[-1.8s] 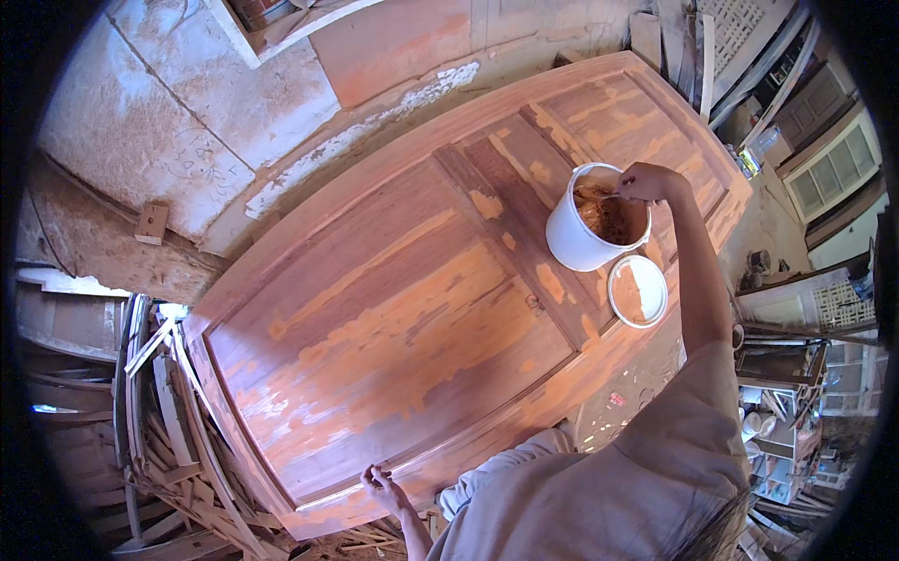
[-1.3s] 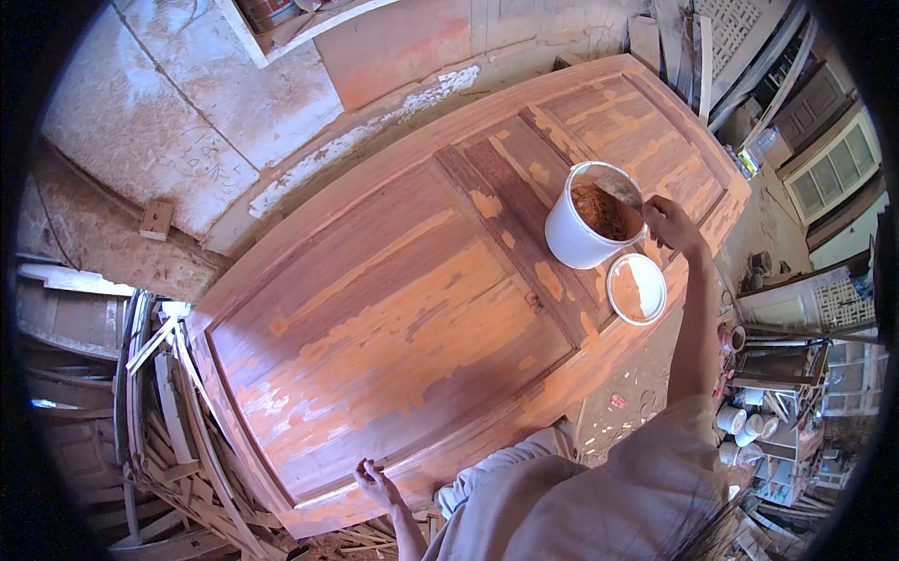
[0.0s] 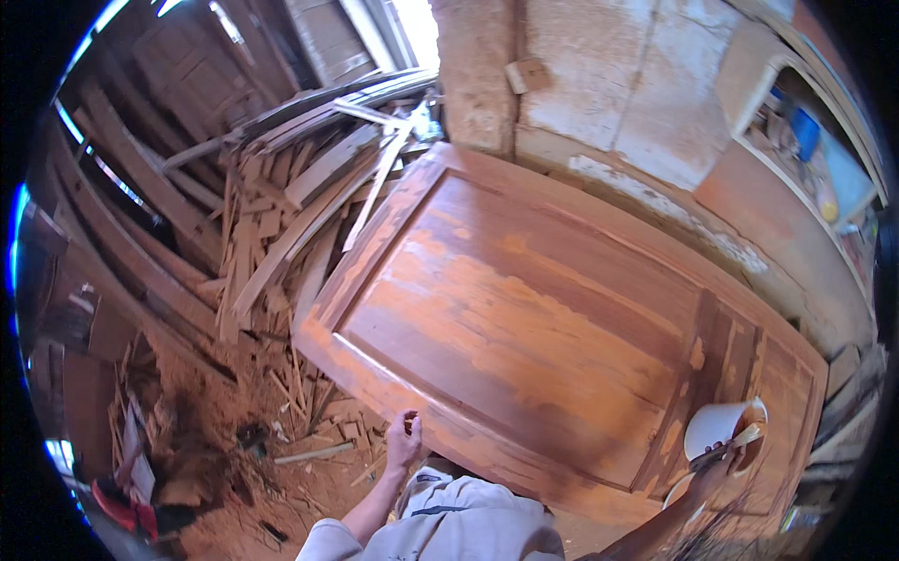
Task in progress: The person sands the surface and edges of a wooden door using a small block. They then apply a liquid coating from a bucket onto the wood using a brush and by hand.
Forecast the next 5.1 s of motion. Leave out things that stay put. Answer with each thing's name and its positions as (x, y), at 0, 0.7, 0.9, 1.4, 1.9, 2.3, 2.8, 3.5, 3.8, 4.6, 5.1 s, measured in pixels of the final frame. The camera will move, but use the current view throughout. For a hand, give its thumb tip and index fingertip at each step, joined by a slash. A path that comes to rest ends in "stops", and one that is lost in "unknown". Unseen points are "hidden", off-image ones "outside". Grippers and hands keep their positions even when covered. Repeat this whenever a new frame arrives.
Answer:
metal putty knife: (725, 447) (541, 308) (501, 274) (451, 184) (441, 175) (445, 168) (445, 170) (458, 170) (459, 177) (444, 183) (451, 164)
left hand: (417, 420)/(415, 414) (351, 304)/(347, 297) (362, 268)/(356, 261) (366, 241)/(367, 253) (364, 237)/(368, 252) (368, 237)/(371, 251) (368, 234)/(370, 249) (370, 234)/(372, 248) stops
right hand: (736, 445)/(739, 439) (564, 293)/(550, 289) (519, 261)/(503, 259) (452, 182)/(454, 180) (443, 178)/(441, 170) (445, 169)/(447, 165) (450, 172)/(446, 165) (459, 174)/(456, 168) (461, 182)/(455, 175) (439, 181)/(445, 186) (446, 163)/(453, 167)

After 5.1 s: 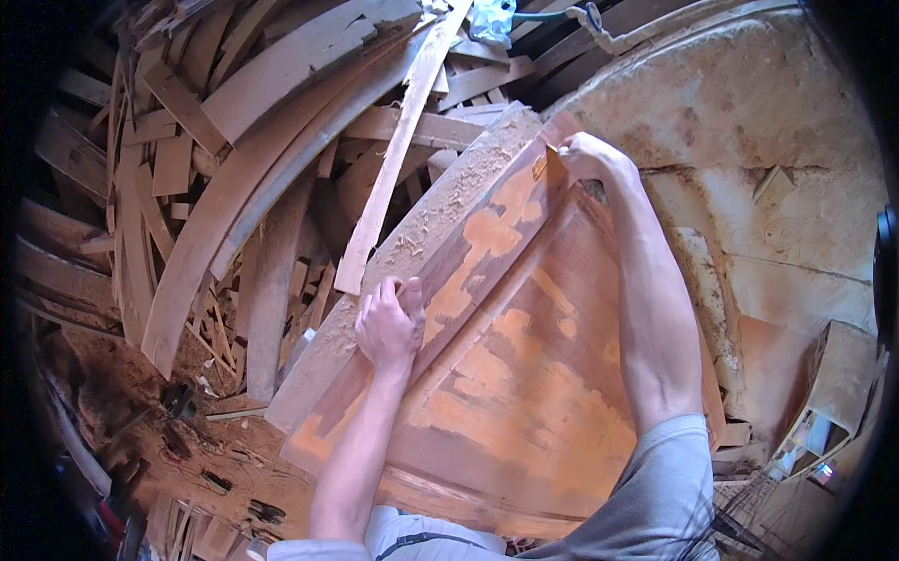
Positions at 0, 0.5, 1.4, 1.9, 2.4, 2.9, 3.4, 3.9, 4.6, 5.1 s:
metal putty knife: (566, 158) (595, 241) (579, 205) (572, 208) (585, 192) (548, 257) (542, 177) (542, 191) (557, 191) (577, 190)
right hand: (561, 157)/(562, 160) (590, 215)/(586, 203) (578, 188)/(572, 191) (567, 210)/(570, 191) (583, 183)/(580, 177) (538, 238)/(532, 231) (544, 160)/(551, 152) (543, 176)/(539, 172) (559, 187)/(564, 177) (579, 175)/(576, 169)

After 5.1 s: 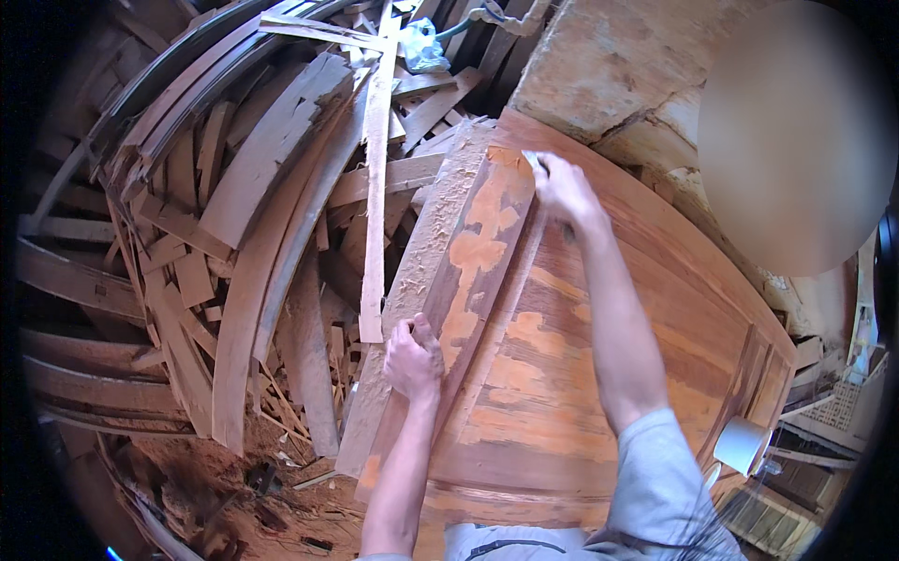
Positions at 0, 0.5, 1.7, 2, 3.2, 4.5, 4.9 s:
metal putty knife: (545, 180) (554, 212) (530, 147) (516, 159) (598, 392) (536, 167) (649, 202)
right hand: (539, 165)/(538, 160) (543, 192)/(542, 192) (521, 142)/(521, 148) (514, 160)/(513, 164) (614, 368)/(586, 383) (537, 162)/(530, 159) (635, 203)/(625, 189)

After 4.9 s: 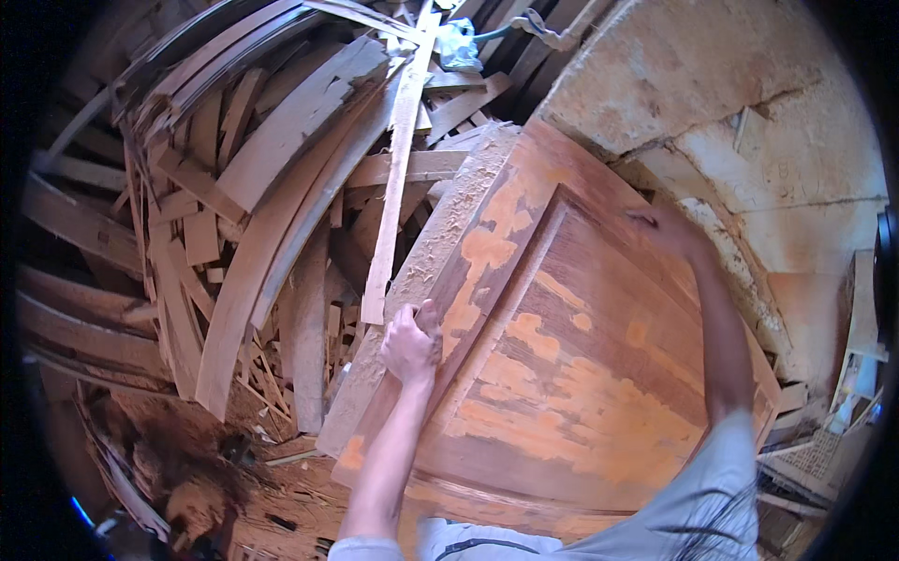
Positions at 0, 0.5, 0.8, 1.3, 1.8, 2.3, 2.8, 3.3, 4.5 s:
metal putty knife: (650, 224) (598, 469) (601, 546) outside outside outside outside outside outside
left hand: (428, 300)/(416, 317) (418, 292)/(397, 294) (367, 296)/(370, 294) (475, 500)/(470, 481) (480, 511)/(471, 492) (535, 558)/(538, 546) unknown
right hand: (636, 223)/(629, 209) (619, 456)/(595, 468) (626, 536)/(604, 545) (599, 551)/(586, 555) outside outside outside outside outside

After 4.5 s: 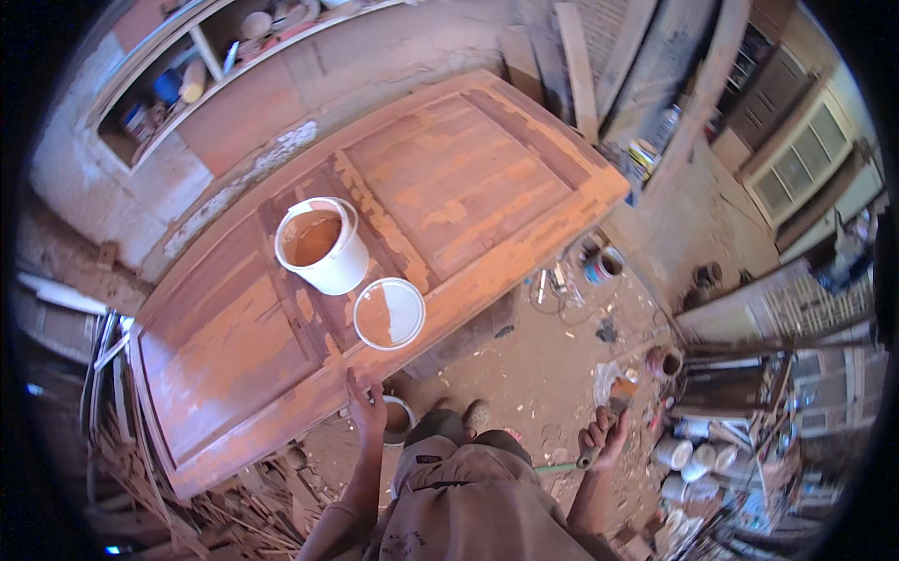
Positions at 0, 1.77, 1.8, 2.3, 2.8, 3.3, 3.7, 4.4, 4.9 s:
metal putty knife: (607, 421) (497, 250) (498, 249) (511, 243) (520, 259) (519, 269) (527, 283) (522, 279) (519, 268)
white bucket of wood filler: (322, 247) (315, 228) stops
round white bucket lid: (389, 313) (389, 313) (389, 313) (389, 313) (389, 313) (389, 313) (385, 314) (329, 335) (327, 301)
left hand: (375, 382)/(350, 368) (353, 269)/(322, 274) (353, 268)/(321, 271) (339, 336)/(316, 341) (323, 329)/(301, 329) (325, 326)/(302, 325) (358, 327)/(340, 321) (307, 358)/(305, 355) (317, 336)/(303, 331)
right hand: (630, 410)/(611, 415) (507, 220)/(495, 234) (507, 220)/(495, 234) (519, 222)/(510, 236) (532, 236)/(522, 254) (534, 249)/(518, 261) (541, 263)/(524, 270) (535, 259)/(519, 270) (531, 247)/(519, 265)

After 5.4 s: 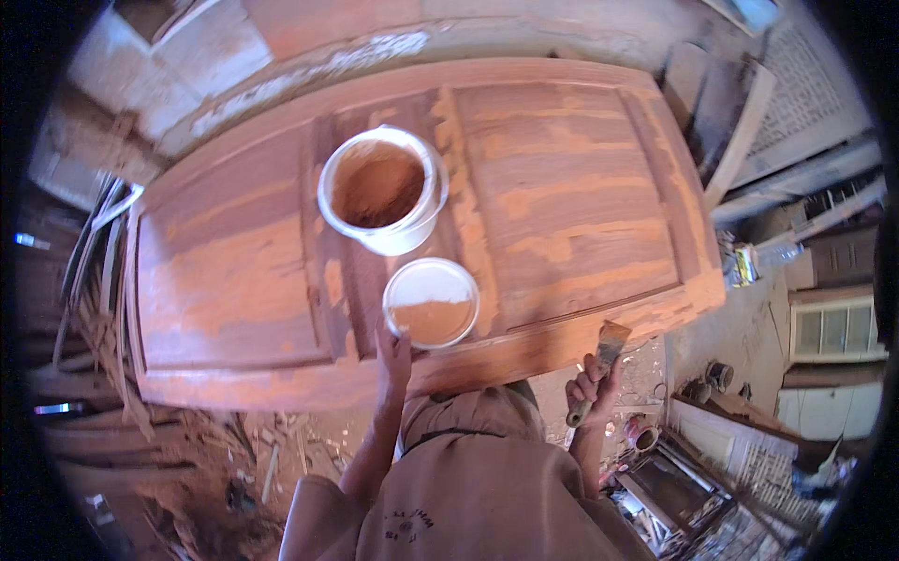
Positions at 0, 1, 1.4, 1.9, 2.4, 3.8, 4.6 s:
metal putty knife: (597, 373) (630, 447) (662, 437) (715, 420) (688, 374) (687, 357) (716, 328)
round white bucket lid: (430, 303) (413, 296) stops
left hand: (406, 336)/(388, 316) (477, 359)/(462, 327) (492, 384)/(474, 355) (487, 404)/(478, 403) (476, 407)/(459, 399) (509, 368)/(488, 343) (608, 366)/(599, 334)
right hand: (622, 358)/(599, 361) (649, 442)/(642, 434) (680, 431)/(669, 427) (727, 414)/(718, 418) (702, 361)/(692, 358) (701, 342)/(687, 335) (726, 315)/(717, 315)

